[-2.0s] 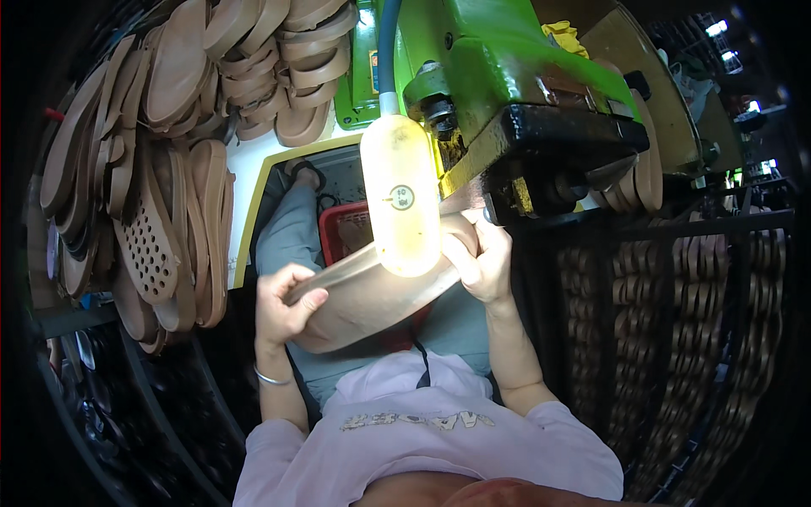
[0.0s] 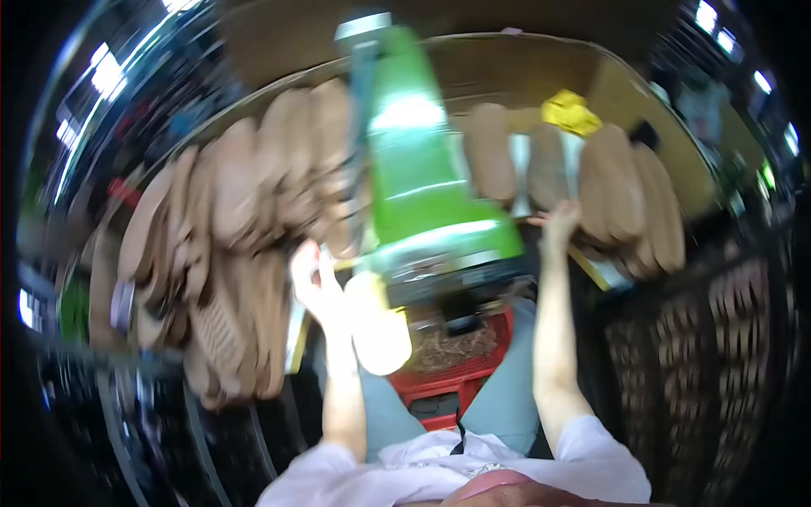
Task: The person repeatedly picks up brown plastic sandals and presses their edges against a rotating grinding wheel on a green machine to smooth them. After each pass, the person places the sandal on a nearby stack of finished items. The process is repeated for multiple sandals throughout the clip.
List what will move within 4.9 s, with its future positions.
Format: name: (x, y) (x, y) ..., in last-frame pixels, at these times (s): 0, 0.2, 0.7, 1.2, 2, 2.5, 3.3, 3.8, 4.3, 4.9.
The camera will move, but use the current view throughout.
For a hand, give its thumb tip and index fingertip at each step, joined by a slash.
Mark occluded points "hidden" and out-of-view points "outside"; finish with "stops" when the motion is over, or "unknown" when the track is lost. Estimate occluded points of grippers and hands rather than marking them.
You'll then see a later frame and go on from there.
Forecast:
brown sandal sole with dimpled arch: (281, 137) (283, 140) (298, 362) (483, 373) (502, 360) (470, 348) (463, 370) (476, 383) (540, 332) (435, 363)
left hand: (333, 265)/(317, 254) (257, 181)/(249, 190) (294, 419)/(233, 432) (466, 356)/(462, 338) (442, 356)/(443, 337) (395, 367)/(391, 344) (450, 353)/(445, 324) (437, 362)/(434, 346) (466, 351)/(460, 321) (350, 373)/(346, 354)
right hand: (551, 194)/(559, 191) (541, 218)/(555, 210) (446, 360)/(444, 329) (479, 433)/(479, 407) (571, 396)/(584, 367) (556, 310)/(558, 287) (467, 334)/(480, 311) (495, 442)/(498, 422) (608, 304)/(610, 290) (511, 310)/(509, 287)

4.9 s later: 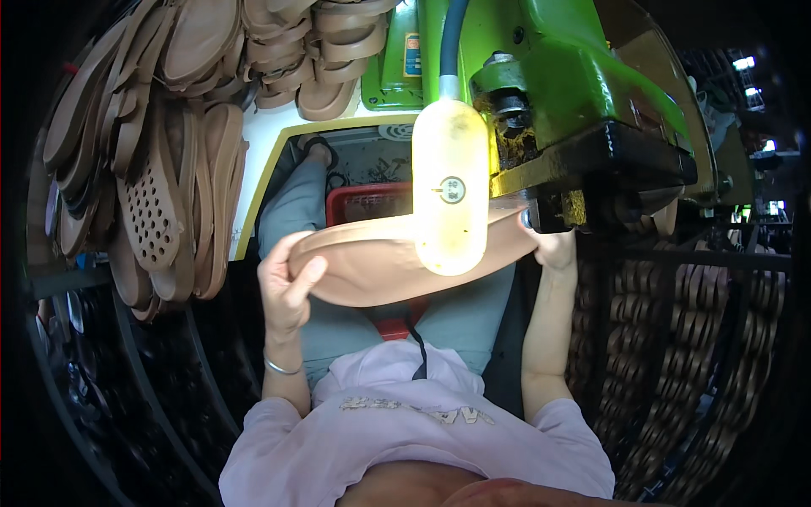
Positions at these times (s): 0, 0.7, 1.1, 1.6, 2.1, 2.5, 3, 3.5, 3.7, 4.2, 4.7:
brown sandal sole with dimpled arch: (412, 259) (496, 248) (423, 259) (379, 271) (430, 295) (447, 287) (461, 286) (450, 296) (489, 299) (582, 96) (548, 61)
left hand: (323, 261)/(319, 235) (422, 243)/(416, 227) (323, 234)/(326, 220) (269, 281)/(269, 270) (435, 287)/(423, 248) (442, 254)/(430, 223) (456, 256)/(443, 232) (415, 254)/(406, 238) (461, 290)/(456, 254) (397, 278)/(387, 257) (308, 216)/(300, 204)
right hand: (524, 218)/(526, 192) (593, 199)/(590, 183) (542, 217)/(537, 209) (469, 240)/(473, 208) (448, 242)/(469, 214) (473, 241)/(498, 228) (481, 245)/(507, 236) (445, 255)/(473, 237) (527, 258)/(548, 224) (593, 163)/(600, 143) (590, 8)/(596, 8)

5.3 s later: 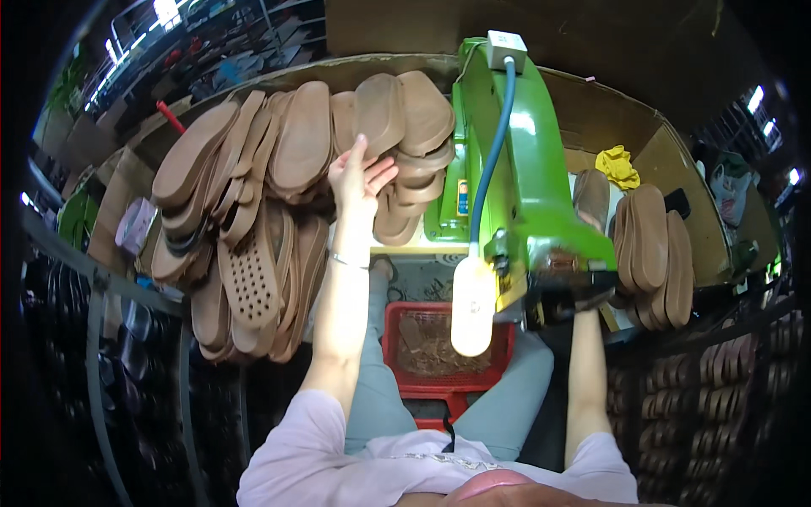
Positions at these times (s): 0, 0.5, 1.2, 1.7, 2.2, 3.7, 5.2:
brown sandal sole with darker shading: (378, 114) (345, 367) (491, 382) (518, 379) (524, 356) (494, 388) (452, 359)
left hand: (362, 140)/(358, 150) (323, 390)/(261, 383) (500, 343)/(500, 335) (471, 349)/(475, 336) (474, 355)/(476, 339) (496, 342)/(495, 327) (380, 361)/(377, 334)
right hand: (562, 231)/(573, 216) (470, 375)/(475, 335) (471, 447)/(474, 426) (571, 424)/(578, 407) (612, 312)/(615, 298) (488, 411)/(504, 381) (537, 337)/(543, 316)

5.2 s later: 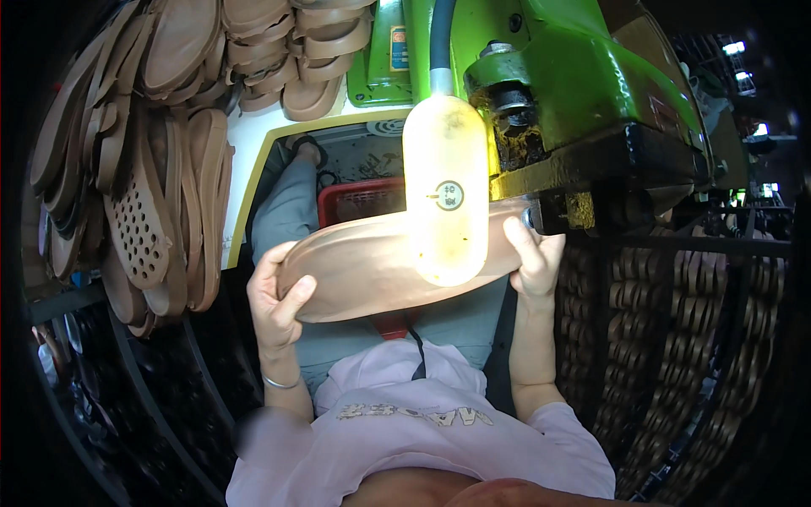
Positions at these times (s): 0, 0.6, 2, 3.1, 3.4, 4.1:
brown sandal sole with darker shading: (403, 262) (411, 293) (584, 264) hidden hidden (566, 73)
left hand: (312, 281)/(302, 244) (378, 347)/(368, 319) (447, 289)/(438, 252) outside outside/(306, 10) outside
right hand: (510, 225)/(514, 198) (447, 229)/(462, 206) (639, 253)/(646, 236) (488, 190)/(484, 186) (466, 205)/(463, 199) (440, 216)/(439, 213)

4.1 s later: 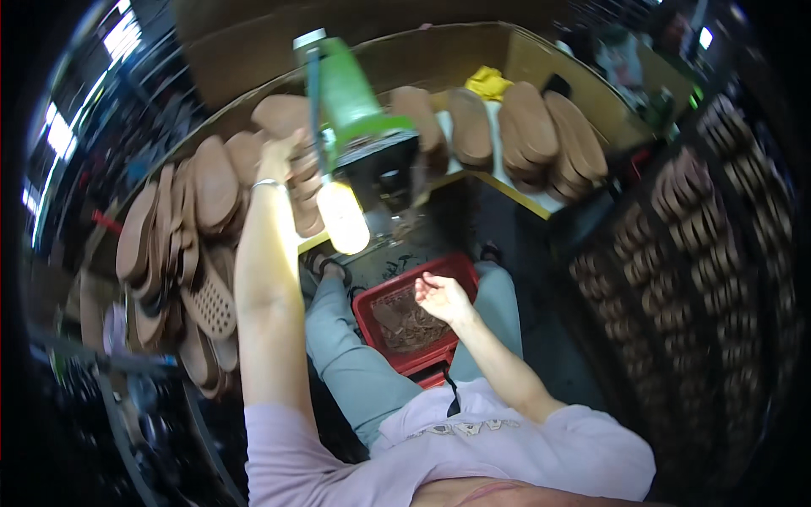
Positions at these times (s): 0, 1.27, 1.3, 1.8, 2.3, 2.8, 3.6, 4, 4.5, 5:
brown sandal sole with darker shading: (470, 127) (470, 127) (475, 125) (520, 263) (413, 301) (417, 308) (437, 311) (420, 314) (440, 313) (432, 314)
light brown sandal sole: (286, 117) (282, 200) (279, 187) (264, 148) stops
left hand: (302, 130)/(297, 144) (285, 263)/(284, 248) (271, 235)/(276, 227) (412, 312)/(407, 298) (414, 292)/(403, 283) (404, 281)/(399, 279) (416, 277)/(411, 271) (380, 289)/(377, 282) (425, 305)/(413, 289) (410, 279)/(401, 268)
right hand: (428, 277)/(427, 276) (470, 150)/(462, 170) (469, 151)/(465, 166) (544, 256)/(555, 245) (430, 290)/(436, 266) (432, 292)/(437, 268) (486, 389)/(482, 374) (493, 368)/(491, 357) (483, 357)/(480, 350) (494, 385)/(490, 374)

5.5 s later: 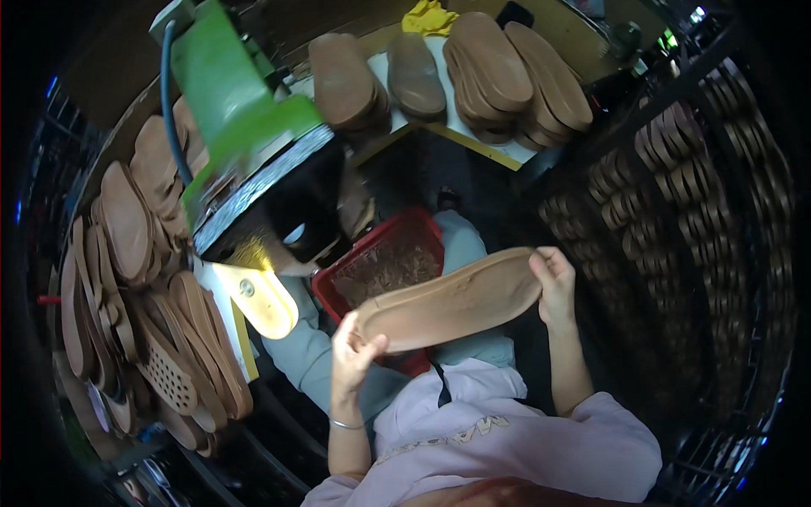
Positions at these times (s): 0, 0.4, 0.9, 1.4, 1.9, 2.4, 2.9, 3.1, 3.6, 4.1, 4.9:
brown sandal sole with dimpled arch: (341, 79) (341, 79) (341, 79) (389, 127) (392, 302) (367, 320) (366, 336) (356, 341) (347, 325) (514, 207) (334, 78)
brown sandal sole with darker shading: (450, 302) (442, 150) (412, 71) stops
left hand: (382, 335)/(372, 308) (433, 244)/(410, 223) (374, 287)/(373, 279) (389, 313)/(383, 304) (380, 303)/(366, 291) (368, 281)/(357, 274) (345, 305)/(336, 302) (336, 323)/(328, 323) (350, 332)/(333, 329) (413, 336)/(409, 326) (188, 280)/(180, 270)
right hand: (530, 260)/(530, 253) (439, 194)/(459, 159) (412, 103)/(419, 89) (440, 148)/(448, 147) (415, 276)/(422, 257) (417, 233)/(418, 222) (385, 255)/(380, 245) (357, 271)/(352, 263) (373, 286)/(368, 269) (578, 202)/(571, 198) (369, 176)/(374, 161)

